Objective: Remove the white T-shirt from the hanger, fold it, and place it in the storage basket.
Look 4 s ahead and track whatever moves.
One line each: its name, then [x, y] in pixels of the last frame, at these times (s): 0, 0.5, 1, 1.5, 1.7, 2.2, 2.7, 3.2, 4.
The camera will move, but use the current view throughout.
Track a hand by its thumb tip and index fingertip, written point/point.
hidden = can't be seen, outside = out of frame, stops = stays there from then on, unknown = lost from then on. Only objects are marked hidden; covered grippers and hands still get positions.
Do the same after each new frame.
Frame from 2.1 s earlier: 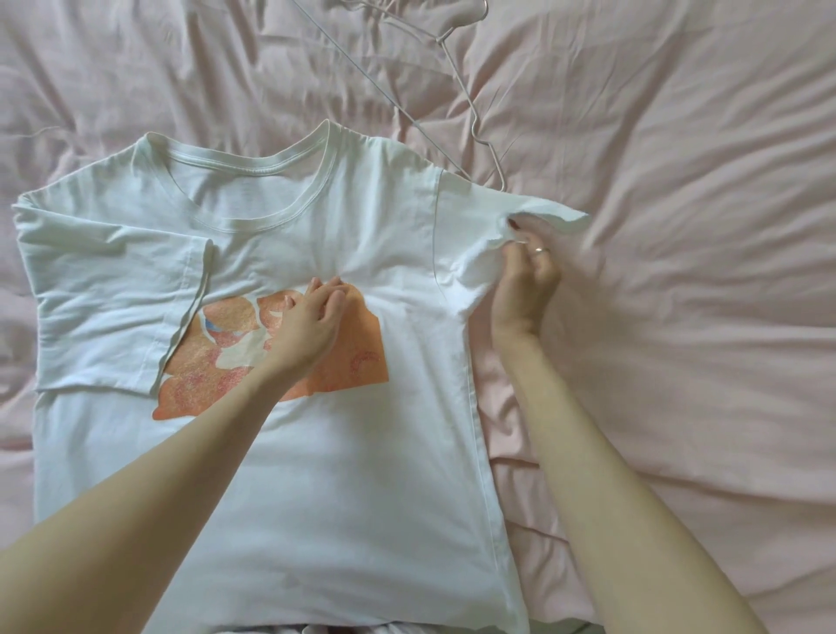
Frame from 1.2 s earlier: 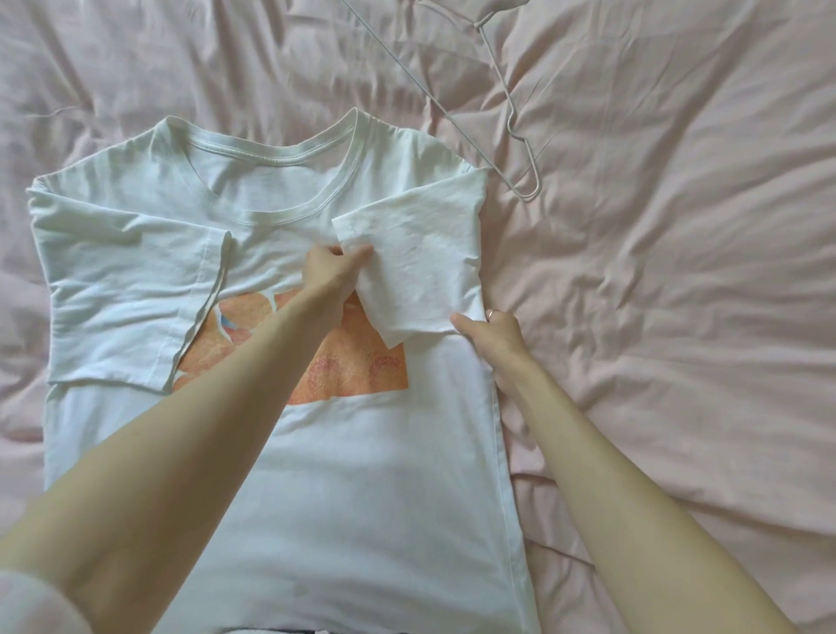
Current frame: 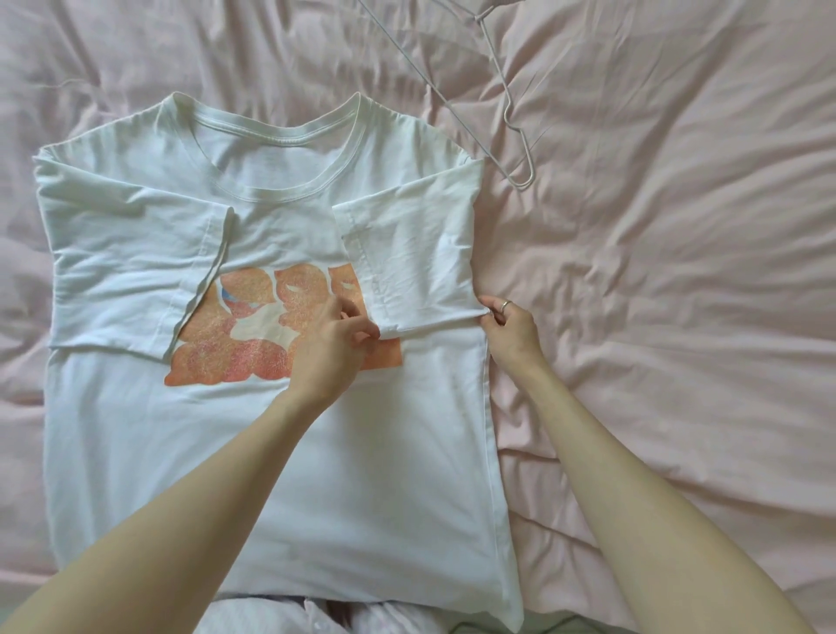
white T-shirt with orange print: [268, 359] [272, 358] [264, 341] [294, 358] [294, 358] [305, 365] [306, 373] [298, 403] [280, 483]
left hand: [372, 339]/[374, 337] [341, 254]/[328, 217] [374, 271]/[366, 227] [325, 373]/[327, 341] [281, 434]/[293, 382] [135, 492]/[105, 446] [139, 582]/[132, 578] outside outside
right hand: [483, 315]/[472, 297] [449, 240]/[459, 196] [401, 246]/[410, 210] [418, 341]/[424, 305] [434, 403]/[447, 354] [482, 504]/[513, 495] [483, 553]/[504, 544] [526, 631]/[530, 609] outside

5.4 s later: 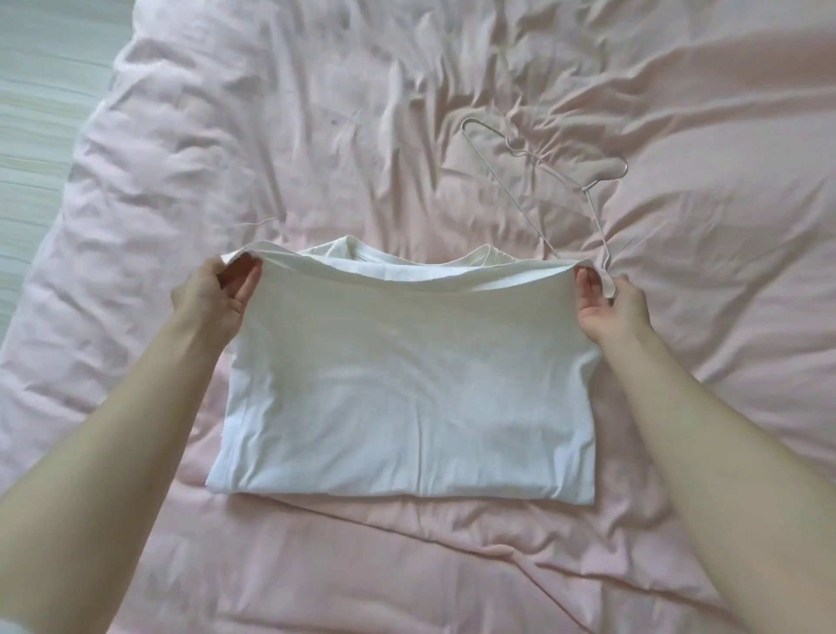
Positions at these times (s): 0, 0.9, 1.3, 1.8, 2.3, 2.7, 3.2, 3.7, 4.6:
white T-shirt with orange print: [411, 379] [421, 353] [415, 345] [406, 353] [414, 346] [414, 355] [500, 356] [499, 364] [495, 424]
left hand: [228, 260]/[233, 259] [237, 440]/[225, 459] [200, 455]/[210, 470] [215, 466]/[222, 479] [240, 447]/[244, 453] [241, 447]/[237, 430] [582, 493]/[573, 439] [431, 456]/[415, 431] [428, 505]/[415, 525]
right hand: [611, 267]/[589, 272] [428, 436]/[436, 409] [493, 455]/[495, 438] [565, 471]/[571, 477] [529, 460]/[547, 435] [422, 457]/[427, 441] [630, 433]/[575, 431] [583, 453]/[579, 451] [578, 489]/[579, 511]

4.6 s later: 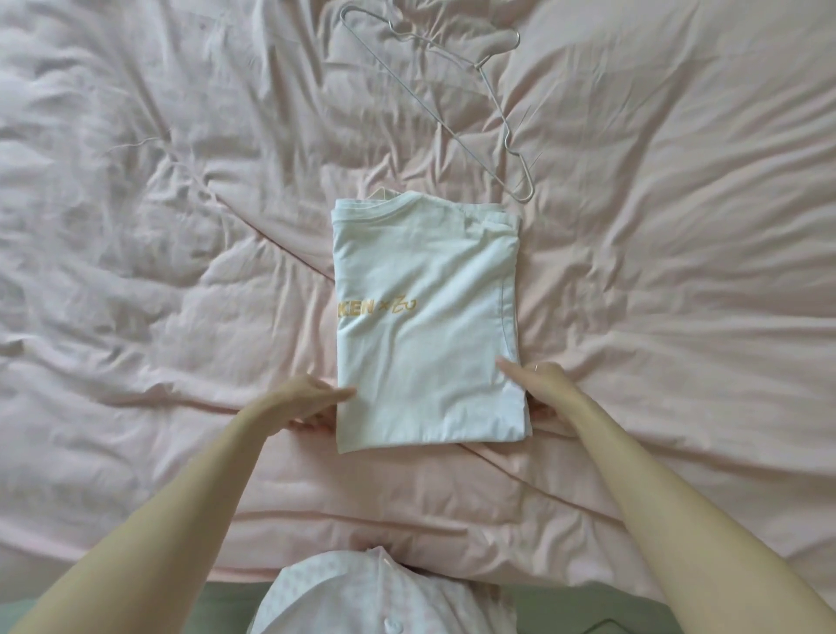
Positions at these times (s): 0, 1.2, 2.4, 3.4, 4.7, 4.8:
white T-shirt with orange print: [428, 324] [426, 319] [426, 288] outside outside outside
left hand: [352, 392]/[343, 413] [366, 343]/[362, 369] [364, 276]/[358, 291] outside outside outside
right hand: [496, 357]/[507, 382] [483, 378]/[483, 389] [489, 281]/[490, 299] outside outside outside

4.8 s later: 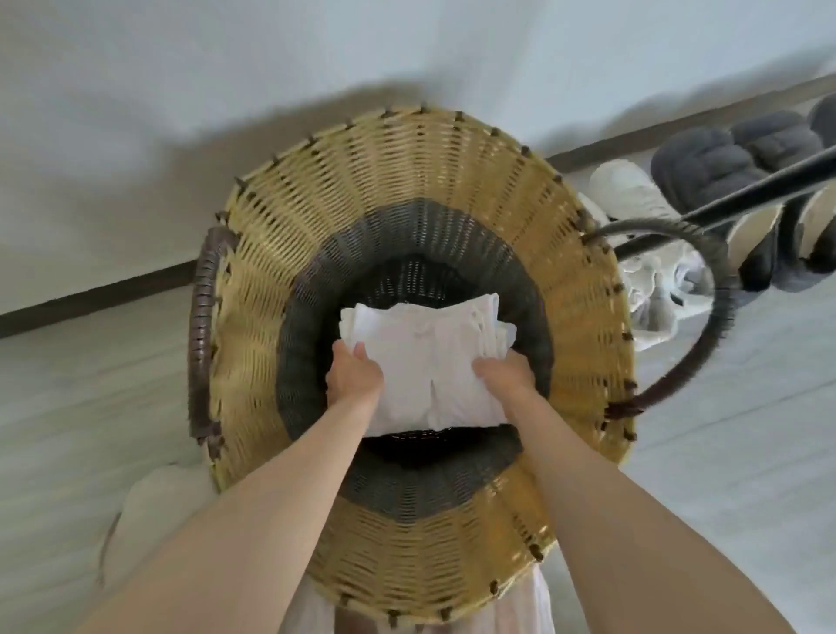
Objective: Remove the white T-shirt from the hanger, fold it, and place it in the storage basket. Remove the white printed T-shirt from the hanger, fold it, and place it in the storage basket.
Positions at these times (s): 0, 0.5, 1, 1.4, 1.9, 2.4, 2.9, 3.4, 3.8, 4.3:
white T-shirt with orange print: [425, 366] [407, 364] [407, 374] [407, 374] hidden hidden hidden hidden hidden hidden
left hand: [351, 343]/[344, 346] [352, 353]/[340, 358] [395, 351]/[394, 337] unknown
right hand: [478, 360]/[482, 352] [452, 363]/[467, 365] [459, 347]/[461, 356] unknown

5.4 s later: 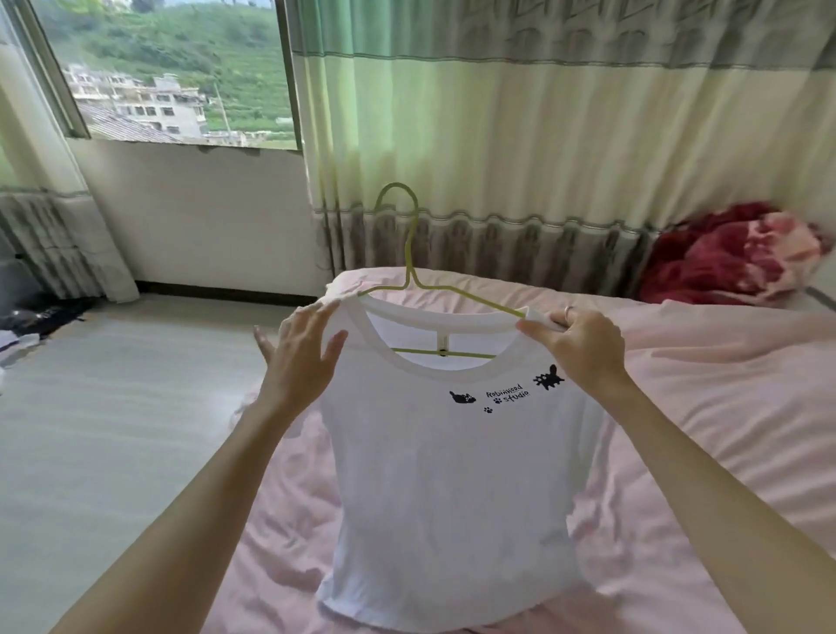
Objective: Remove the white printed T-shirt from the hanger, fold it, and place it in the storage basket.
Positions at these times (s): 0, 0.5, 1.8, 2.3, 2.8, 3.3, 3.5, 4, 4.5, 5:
white T-shirt with black cat print: [451, 471] [454, 467] [447, 519] [438, 541] [436, 573] [432, 546] [435, 523] [445, 474] [450, 479] [469, 548]
green hanger: [418, 298] [460, 312] [520, 322] [501, 399] [497, 435] [487, 420] stops
left hand: [340, 329]/[334, 296] [397, 316]/[398, 321] [430, 386]/[425, 400] [426, 408]/[418, 420] [423, 433]/[416, 435] [413, 397]/[414, 398] [393, 392]/[393, 391] [379, 361]/[365, 364] [350, 335]/[347, 331] [278, 406]/[277, 415]
right hand: [520, 320]/[563, 345] [482, 311]/[516, 331] [560, 302]/[538, 322] [507, 389]/[506, 396] [509, 415]/[509, 420] [451, 460]/[452, 460] [465, 430]/[475, 435] [554, 342]/[562, 357] [630, 373]/[639, 392] [615, 507]/[654, 472]

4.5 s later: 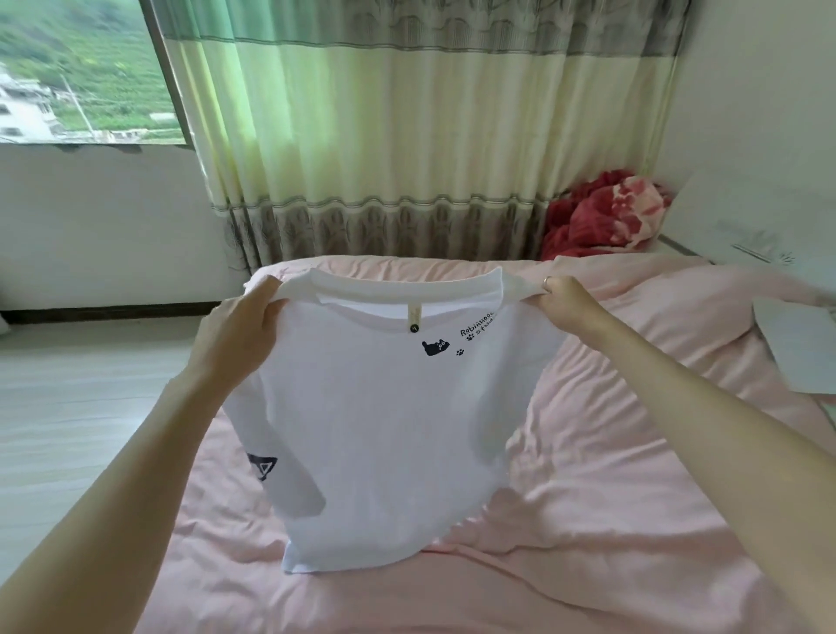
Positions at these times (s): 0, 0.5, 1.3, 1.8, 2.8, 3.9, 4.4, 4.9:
white T-shirt with black cat print: [392, 418] [420, 485] [423, 549] [441, 584] [390, 471] [386, 474] [383, 480] [379, 481]
left hand: [278, 295]/[274, 294] [218, 363]/[219, 373] [182, 450]/[203, 437] [127, 420]/[150, 384] [306, 397]/[299, 400] [312, 414]/[302, 414] [292, 452]/[286, 455] [256, 443]/[252, 452]
right hand: [519, 295]/[528, 310] [516, 391]/[542, 363] [561, 380]/[610, 412] [625, 359]/[663, 387] [440, 377]/[453, 379] [423, 391]/[433, 386] [338, 437]/[340, 434] [332, 456]/[331, 445]

